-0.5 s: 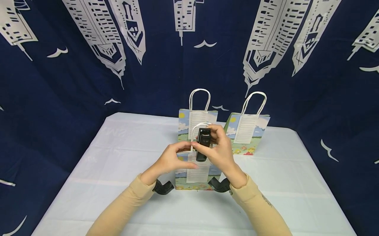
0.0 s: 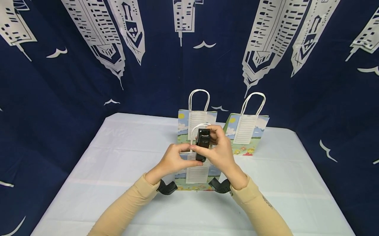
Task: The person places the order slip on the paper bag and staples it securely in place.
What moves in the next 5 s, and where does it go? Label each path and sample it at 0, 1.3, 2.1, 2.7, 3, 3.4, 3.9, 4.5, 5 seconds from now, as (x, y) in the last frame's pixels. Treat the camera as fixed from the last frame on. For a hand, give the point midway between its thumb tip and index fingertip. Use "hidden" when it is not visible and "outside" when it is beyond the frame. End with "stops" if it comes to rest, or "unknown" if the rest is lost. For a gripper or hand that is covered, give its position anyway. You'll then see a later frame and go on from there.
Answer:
black stapler: (203, 144) (202, 144) (202, 144) (204, 148) (205, 148) (205, 146) (206, 148) (207, 147) (210, 149)
left hand: (205, 157) (204, 157) (206, 156) (205, 160) (206, 159) (206, 159) (206, 159) (192, 157) (182, 156)
right hand: (202, 139) (206, 155) (207, 156) (208, 157) (209, 155) (211, 149) (214, 142) (216, 141) (221, 140)

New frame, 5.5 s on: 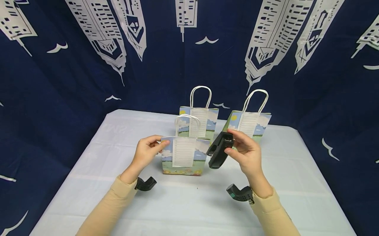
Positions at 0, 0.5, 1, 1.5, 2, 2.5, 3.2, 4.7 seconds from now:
black stapler: (220, 149) (227, 156) (235, 166) (242, 173) (249, 184) (252, 189) stops
colorful paper bag with order slip: (184, 156) (168, 144) (157, 136) (149, 128) (151, 128) stops
left hand: (171, 143) (154, 130) (142, 122) (136, 116) (138, 115) (140, 116) (142, 112) (139, 112)
right hand: (231, 140) (236, 144) (243, 152) (251, 158) (254, 169) (255, 174) stops

